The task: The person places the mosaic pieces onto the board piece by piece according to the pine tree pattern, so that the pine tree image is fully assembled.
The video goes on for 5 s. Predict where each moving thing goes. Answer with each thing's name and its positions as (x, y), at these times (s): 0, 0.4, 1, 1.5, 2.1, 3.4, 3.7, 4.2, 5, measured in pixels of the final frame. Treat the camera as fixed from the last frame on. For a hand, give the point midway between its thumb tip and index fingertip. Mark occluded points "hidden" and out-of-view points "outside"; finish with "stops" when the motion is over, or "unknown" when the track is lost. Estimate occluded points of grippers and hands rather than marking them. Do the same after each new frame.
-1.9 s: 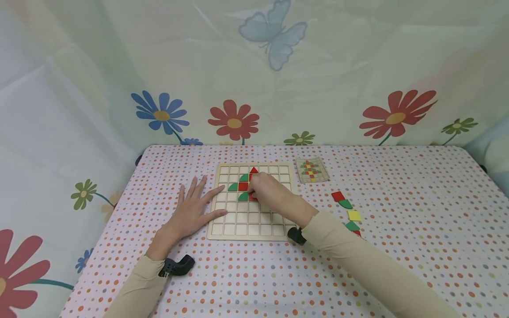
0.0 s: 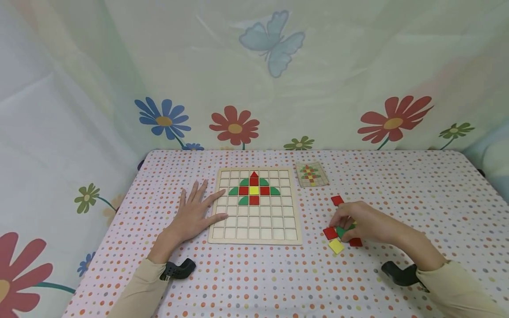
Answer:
green quarter-circle tile: (340, 231) (343, 233) (331, 222) (281, 204) (265, 200) stops
right hand: (347, 237) (348, 238) (337, 231) (293, 209) (273, 199) (275, 199) (284, 206) (344, 208) (354, 209)

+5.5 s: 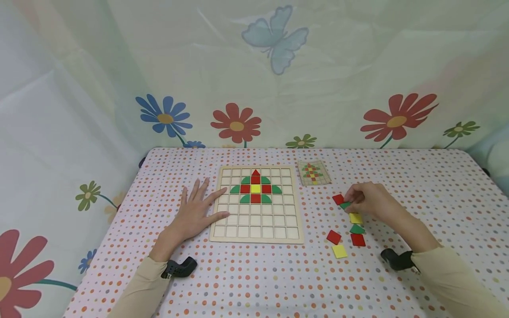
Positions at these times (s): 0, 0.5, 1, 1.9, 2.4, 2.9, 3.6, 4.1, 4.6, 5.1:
green quarter-circle tile: (345, 205) (345, 205) (292, 197) (237, 201) (232, 206) stops
right hand: (358, 208) (356, 209) (304, 202) (248, 202) (245, 206) (243, 207) (242, 207) (256, 216) (326, 211) (343, 201)

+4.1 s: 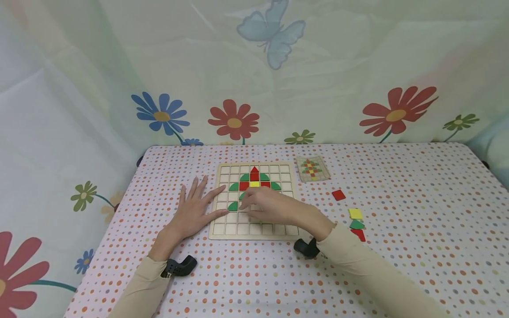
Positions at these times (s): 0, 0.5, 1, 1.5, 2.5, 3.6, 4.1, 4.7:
red square tile: (338, 194) (338, 194) (337, 193) (340, 194) (254, 200) (243, 206) stops
right hand: (256, 214) (326, 207) (343, 197) (346, 198) (264, 199) (250, 204) (253, 206) (263, 213)

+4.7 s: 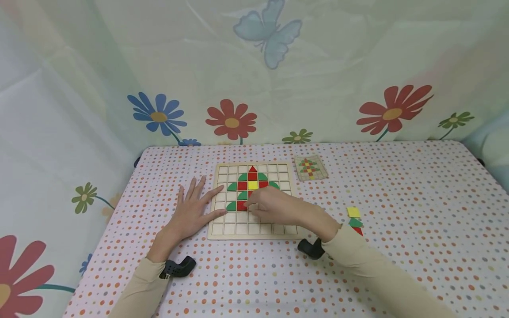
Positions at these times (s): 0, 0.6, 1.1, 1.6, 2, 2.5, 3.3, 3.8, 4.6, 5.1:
yellow square tile: (354, 212) (354, 212) (352, 210) (352, 210) (352, 212) (300, 195) (254, 204) stops
right hand: (262, 213) (341, 216) (359, 213) (360, 214) (358, 214) (308, 198) (263, 201) (261, 204) (263, 204) (266, 206)

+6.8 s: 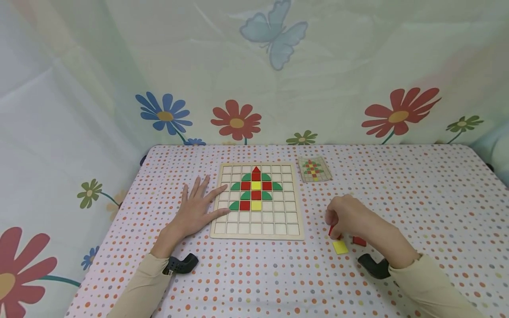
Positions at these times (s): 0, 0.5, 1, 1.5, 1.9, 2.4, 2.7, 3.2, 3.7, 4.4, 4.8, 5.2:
red square tile: (332, 231) (332, 230) (327, 226) (278, 197) (268, 204) stops
right hand: (343, 232) (343, 233) (335, 229) (290, 200) (277, 202) (277, 203) (276, 203) (278, 204) (309, 208) (371, 227) (379, 228) (376, 228)

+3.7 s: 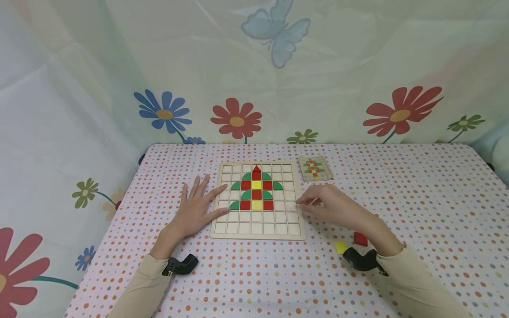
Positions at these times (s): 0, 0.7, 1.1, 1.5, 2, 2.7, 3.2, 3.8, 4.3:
green quarter-circle tile: (365, 228) (365, 226) (368, 225) (366, 224) (329, 211) (285, 203) (279, 205) stops
right hand: (310, 208) (372, 227) (380, 227) (377, 228) (339, 216) (295, 207) (287, 205) stops

